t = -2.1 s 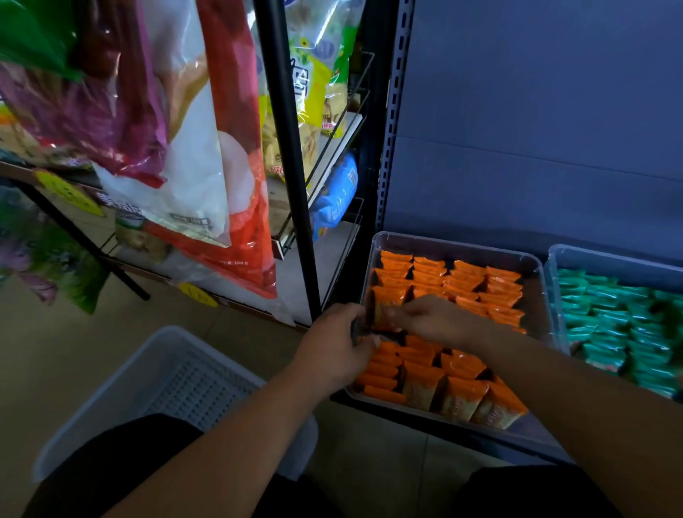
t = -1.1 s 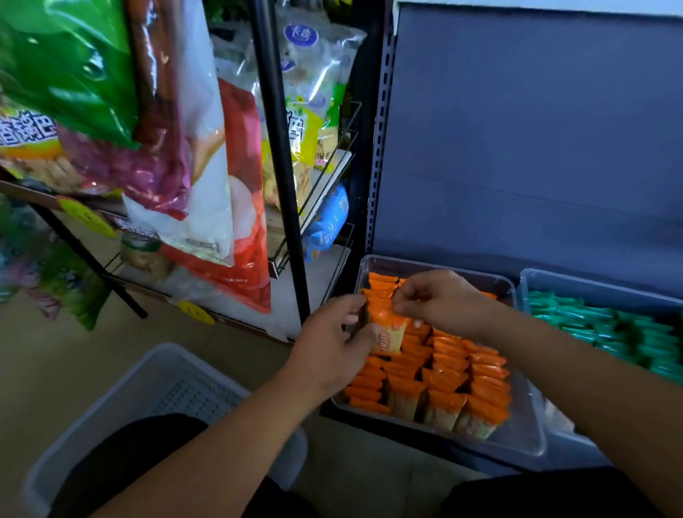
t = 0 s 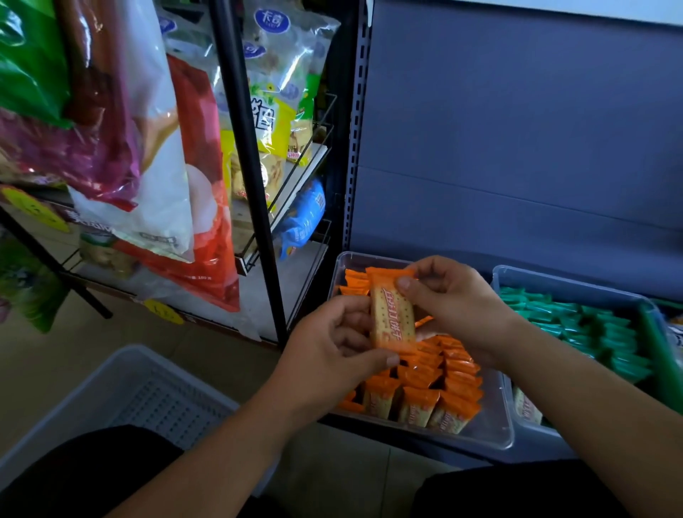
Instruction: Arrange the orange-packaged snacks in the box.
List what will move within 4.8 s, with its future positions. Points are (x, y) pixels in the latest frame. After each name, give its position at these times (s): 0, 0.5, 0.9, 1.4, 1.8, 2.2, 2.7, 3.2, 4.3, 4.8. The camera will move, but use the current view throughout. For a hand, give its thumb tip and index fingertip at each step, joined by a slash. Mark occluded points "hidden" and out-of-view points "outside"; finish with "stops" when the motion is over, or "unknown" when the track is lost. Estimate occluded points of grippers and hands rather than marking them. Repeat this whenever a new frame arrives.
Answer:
orange snack packet: (392, 311) (364, 304) (377, 331) (390, 308) (391, 309) (373, 316) (350, 335) (352, 344) stops
orange snack packet: (353, 297) (353, 297) (353, 297) (353, 297) (353, 297) (353, 297) (353, 297) (355, 308) (363, 340) (381, 319)
left hand: (394, 358)/(380, 303) (381, 326)/(369, 309) (369, 306)/(371, 313) (389, 349)/(386, 306) (397, 347)/(386, 306) (369, 334)/(377, 318) (332, 336)/(328, 309) (338, 317)/(332, 295) (360, 324)/(361, 307) (373, 314)/(365, 287)
right hand: (401, 282)/(400, 281) (384, 295)/(384, 285) (388, 311)/(379, 301) (405, 284)/(403, 287) (400, 286)/(409, 290) (385, 299)/(374, 284) (348, 326)/(352, 326) (375, 282)/(377, 294) (373, 308)/(369, 298) (388, 292)/(384, 290)

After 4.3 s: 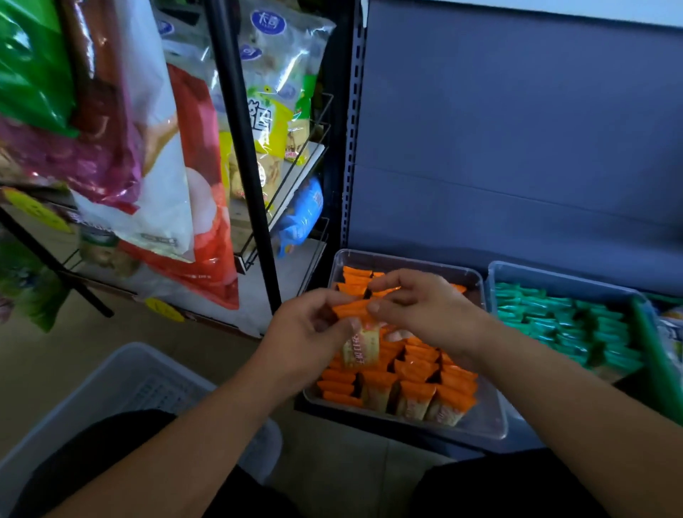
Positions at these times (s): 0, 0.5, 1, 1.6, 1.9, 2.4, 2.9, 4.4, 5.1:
orange snack packet: (360, 335) (377, 317) (388, 296) (361, 298) (377, 321) (386, 300) (367, 303) (356, 323) (356, 323)
left hand: (357, 320)/(358, 304) (370, 311)/(362, 284) (389, 330)/(386, 294) (376, 316)/(360, 300) (374, 304)/(372, 293) (388, 338)/(379, 297) (378, 327)/(364, 309) (358, 297)/(353, 286) (351, 294)/(348, 278)
right hand: (369, 305)/(366, 295) (384, 289)/(380, 287) (404, 266)/(396, 272) (380, 289)/(374, 270) (388, 293)/(381, 290) (402, 273)/(396, 276) (376, 291)/(380, 291) (381, 286)/(380, 291) (369, 282)/(374, 275)

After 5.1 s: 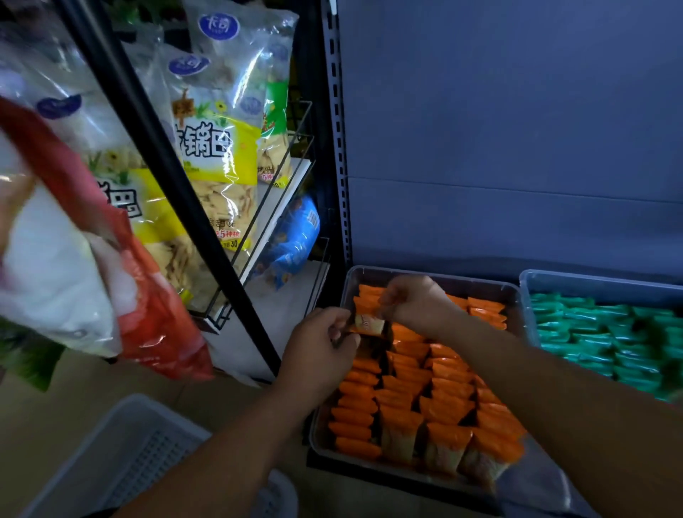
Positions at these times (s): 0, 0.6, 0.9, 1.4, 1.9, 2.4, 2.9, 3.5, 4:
orange snack packet: (369, 317) (409, 378) (423, 336) (426, 342) (420, 351) (442, 332) (421, 344) (363, 337) (365, 337)
left hand: (356, 332)/(351, 312) (387, 322)/(402, 323) (418, 365)/(413, 329) (446, 368)/(421, 314) (422, 325)/(421, 320) (438, 370)/(421, 314) (416, 351)/(416, 334) (341, 344)/(343, 317) (353, 323)/(353, 301)
right hand: (377, 313)/(382, 305) (407, 325)/(401, 324) (430, 291)/(421, 297) (427, 309)/(431, 299) (434, 325)/(424, 313) (449, 298)/(443, 302) (428, 317)/(423, 297) (364, 336)/(364, 323) (379, 302)/(378, 287)

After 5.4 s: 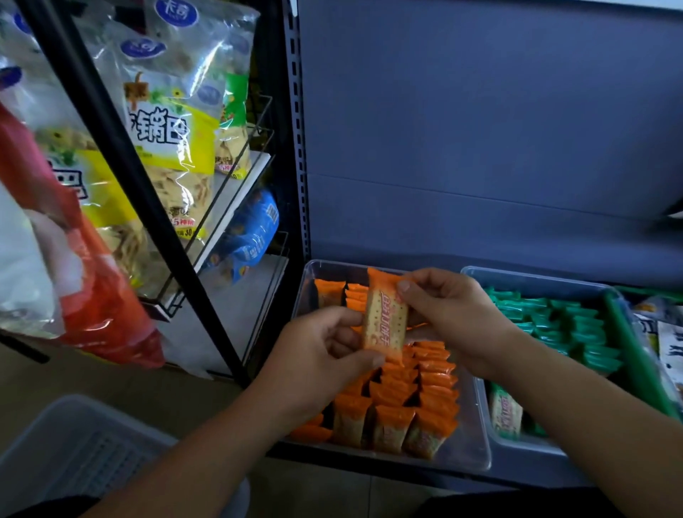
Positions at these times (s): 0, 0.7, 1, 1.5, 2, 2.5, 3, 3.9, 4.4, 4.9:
orange snack packet: (385, 316) (367, 329) (367, 343) (372, 318) (350, 317) (328, 310) (328, 327) stops
orange snack packet: (330, 293) (330, 293) (330, 293) (330, 293) (330, 293) (330, 293) (338, 295) (325, 287) (355, 372) (379, 314)
left hand: (382, 357)/(376, 318) (372, 343)/(376, 330) (356, 312)/(357, 320) (383, 361)/(363, 313) (325, 336)/(323, 307) (308, 324)/(305, 306) (310, 323)/(304, 302) (310, 316)/(315, 298) (351, 324)/(354, 331) (374, 355)/(370, 321)
right hand: (400, 287)/(393, 290) (384, 314)/(374, 297) (376, 319)/(363, 304) (384, 297)/(391, 299) (357, 292)/(355, 291) (317, 300)/(319, 308) (337, 298)/(333, 292) (342, 276)/(342, 281) (363, 315)/(356, 327) (399, 285)/(396, 281)

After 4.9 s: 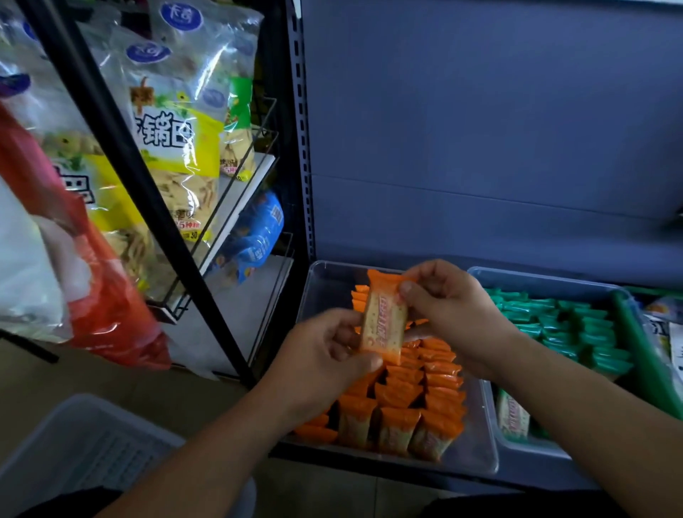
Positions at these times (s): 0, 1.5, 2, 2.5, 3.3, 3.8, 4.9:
orange snack packet: (384, 317) (375, 312) (351, 322) (337, 301) (332, 320) stops
orange snack packet: (355, 421) (355, 421) (355, 421) (355, 421) (355, 421) (353, 410) (428, 336)
left hand: (379, 357)/(375, 323) (377, 359)/(369, 316) (347, 347)/(354, 336) (313, 348)/(310, 318) (333, 398)/(337, 385) (334, 401)/(337, 374) (438, 399)/(429, 335)
right hand: (404, 286)/(402, 283) (387, 293)/(385, 295) (369, 306)/(363, 282) (335, 290)/(333, 288) (365, 405)/(370, 408) (366, 407)/(372, 398) (442, 295)/(435, 298)

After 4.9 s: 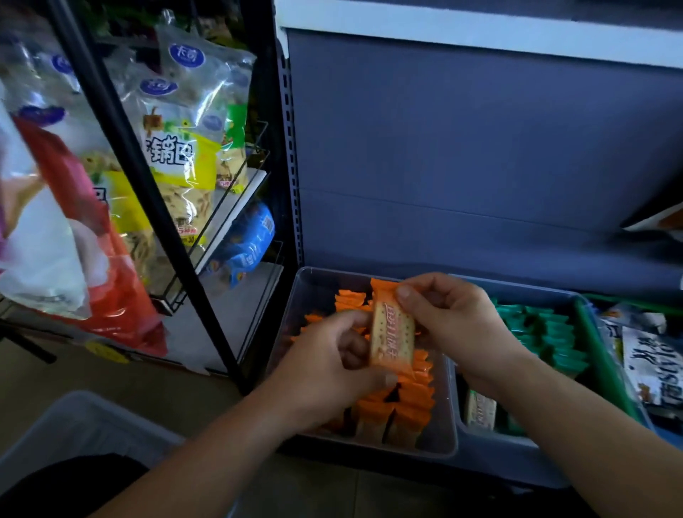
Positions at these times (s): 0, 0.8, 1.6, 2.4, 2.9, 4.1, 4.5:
orange snack packet: (392, 329) (374, 341) (387, 342) (347, 373) (320, 422) (329, 435) (329, 435)
orange snack packet: (330, 383) (330, 383) (330, 383) (330, 383) (330, 383) (356, 404) (356, 385)
left hand: (394, 379)/(389, 326) (379, 356)/(377, 337) (391, 387)/(380, 326) (335, 391)/(341, 364) (297, 390)/(304, 360) (342, 385)/(349, 375) (331, 347)/(334, 354)
right hand: (401, 292)/(396, 295) (387, 324)/(377, 304) (401, 306)/(395, 316) (356, 358)/(354, 353) (324, 403)/(335, 431) (345, 370)/(346, 373) (345, 346)/(345, 352)

